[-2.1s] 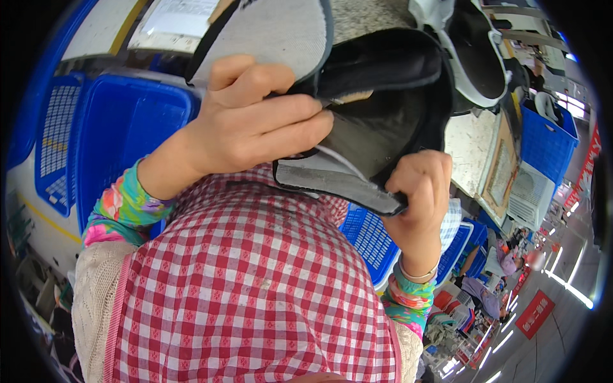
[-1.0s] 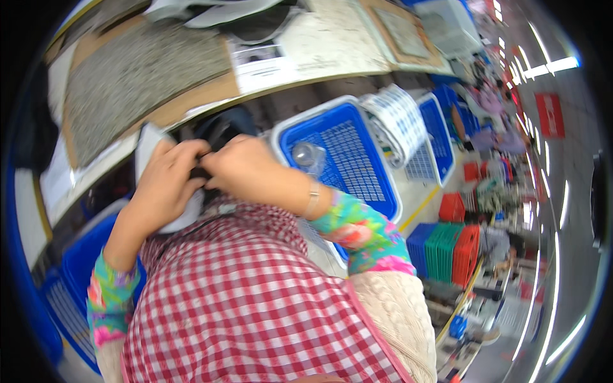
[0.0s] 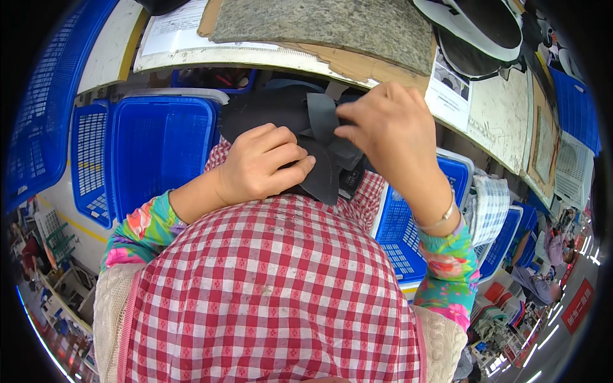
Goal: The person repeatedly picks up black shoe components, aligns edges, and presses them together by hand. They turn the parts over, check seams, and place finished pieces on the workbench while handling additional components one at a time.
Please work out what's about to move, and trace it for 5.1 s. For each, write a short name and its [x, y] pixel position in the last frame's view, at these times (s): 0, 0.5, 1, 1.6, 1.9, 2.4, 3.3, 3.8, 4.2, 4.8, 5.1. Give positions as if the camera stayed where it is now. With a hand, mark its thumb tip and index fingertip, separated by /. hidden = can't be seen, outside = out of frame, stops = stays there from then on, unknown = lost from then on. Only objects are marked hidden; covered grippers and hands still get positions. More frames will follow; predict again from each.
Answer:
black shoe upper with grey lining: [302, 134] [303, 132] [310, 132] [311, 128] [305, 132] [322, 129] [324, 117] [327, 117] [327, 117] [324, 124] [325, 123]
left hand: [300, 168]/[306, 162] [298, 169]/[303, 162] [300, 171]/[309, 162] [303, 167]/[308, 160] [293, 178]/[301, 169] [314, 113]/[307, 100] [305, 143]/[306, 141] [326, 126]/[305, 115] [315, 114]/[311, 111] [318, 104]/[320, 101] [324, 100]/[329, 97]
right hand: [348, 133]/[352, 113] [367, 164]/[352, 163] [394, 138]/[372, 119] [339, 124]/[341, 119] [329, 122]/[334, 120] [324, 187]/[344, 158] [353, 142]/[353, 140] [347, 142]/[342, 138] [347, 144]/[342, 142] [350, 140]/[350, 126] [344, 132]/[350, 114]

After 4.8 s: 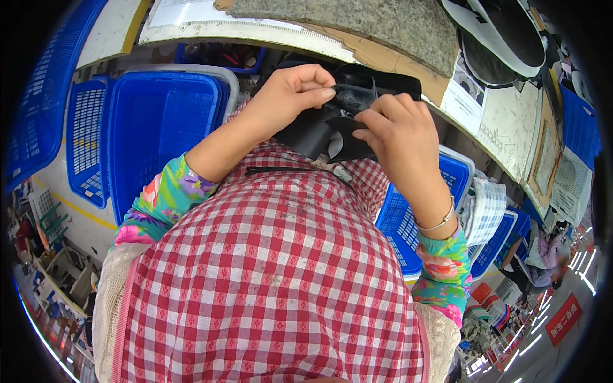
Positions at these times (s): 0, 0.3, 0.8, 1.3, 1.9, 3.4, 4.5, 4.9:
black shoe upper with grey lining: [337, 117] [338, 116] [335, 116] [336, 116] [337, 116] [342, 129] [340, 122] [338, 121]
left hand: [333, 95]/[335, 92] [339, 91]/[343, 89] [339, 93]/[344, 93] [336, 94]/[344, 95] [338, 91]/[341, 93] [327, 136]/[332, 128] [355, 101]/[365, 101] [355, 103]/[365, 104]
right hand: [362, 136]/[364, 122] [357, 127]/[366, 110] [356, 120]/[371, 96] [356, 118]/[371, 96] [356, 119]/[369, 96] [375, 142]/[388, 137] [376, 132]/[391, 123] [374, 131]/[382, 124]

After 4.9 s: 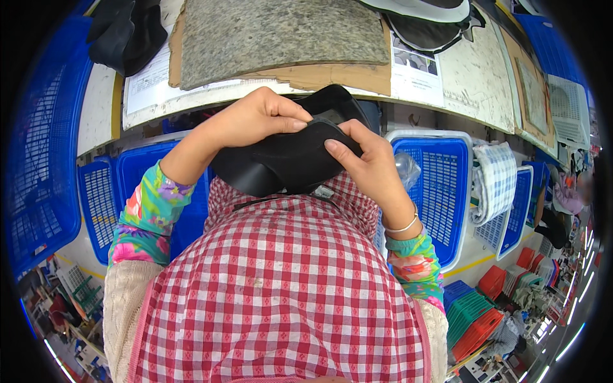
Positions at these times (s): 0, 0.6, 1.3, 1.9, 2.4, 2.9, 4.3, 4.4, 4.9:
black shoe upper with grey lining: [292, 148] [304, 147] [309, 144] [313, 142] [310, 148] [302, 155] [124, 6] outside [123, 8]
black shoe upper with grey lining: [423, 8] [423, 8] [423, 8] [423, 8] [423, 8] [423, 8] [423, 8] outside hidden
left hand: [300, 128]/[312, 124] [298, 152]/[293, 145] [305, 154]/[297, 140] [309, 138]/[310, 133] [297, 135]/[292, 137] [325, 138]/[336, 116] [143, 2]/outside outside outside
right hand: [326, 145]/[334, 135] [337, 142]/[346, 143] [341, 141]/[352, 138] [354, 126]/[361, 127] [359, 122]/[365, 122] [339, 132]/[353, 122] outside outside unknown

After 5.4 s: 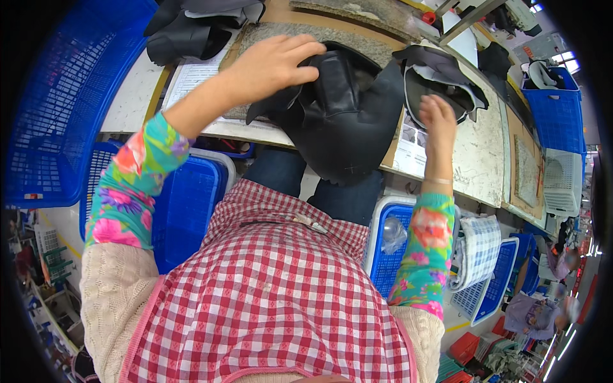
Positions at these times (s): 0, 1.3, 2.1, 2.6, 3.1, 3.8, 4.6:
black shoe upper with grey lining: [335, 107] [359, 106] [336, 109] [327, 125] [324, 124] [329, 104] [362, 73]
left hand: [297, 70]/[310, 69] [293, 124]/[298, 115] [276, 135]/[292, 126] [271, 155]/[292, 152] [285, 165]/[287, 149] [274, 134]/[295, 118] [360, 223]/[387, 202]
right hand: [428, 97]/[425, 92] [432, 132]/[432, 135] [428, 134]/[401, 121] [338, 152]/[328, 128] [339, 153]/[334, 139] [334, 159]/[332, 147] [387, 74]/[383, 75]

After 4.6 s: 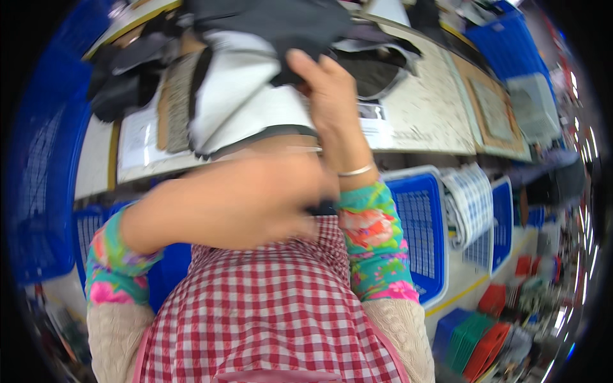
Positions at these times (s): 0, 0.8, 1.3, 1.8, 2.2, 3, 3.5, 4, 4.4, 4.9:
black shoe upper with grey lining: [263, 67] [264, 85] [256, 106] [255, 128] [251, 154] [243, 143] [239, 138] [257, 192] [264, 183] [261, 179]
left hand: [302, 224]/[326, 192] [253, 127]/[251, 114] [247, 129]/[268, 130] [141, 131]/[156, 138] [197, 176]/[210, 171] [197, 148]/[197, 168] [192, 147]/[198, 162] [213, 176]/[219, 189] [255, 221]/[248, 207] [266, 205]/[267, 193]
right hand: [292, 57]/[290, 61] [286, 109]/[283, 104] [282, 109]/[278, 104] [294, 166]/[290, 160] [277, 207]/[267, 197] [284, 174]/[271, 160] [275, 180]/[261, 165] [286, 224]/[279, 218] [288, 230]/[285, 224] [269, 225]/[273, 222]

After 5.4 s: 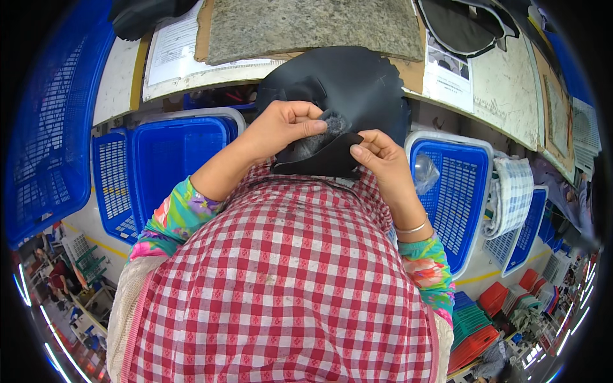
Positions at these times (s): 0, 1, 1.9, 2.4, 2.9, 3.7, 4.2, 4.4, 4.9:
black shoe upper with grey lining: [333, 107] [334, 113] [327, 123] [341, 139] [342, 134] [344, 135] [340, 133] [341, 134] [347, 140]
left hand: [321, 129]/[328, 126] [318, 140]/[333, 127] [326, 116]/[329, 112] [341, 93]/[346, 95] [331, 127]/[343, 122] [334, 127]/[342, 120] [331, 120]/[338, 120] [342, 98]/[341, 117] [351, 107]/[347, 121]
right hand: [350, 147]/[354, 141] [340, 141]/[348, 149] [326, 121]/[341, 105] [366, 159]/[380, 154] [361, 158]/[364, 142] [354, 159]/[356, 145] [341, 153]/[345, 139] [343, 151]/[345, 137] [364, 141]/[359, 135]

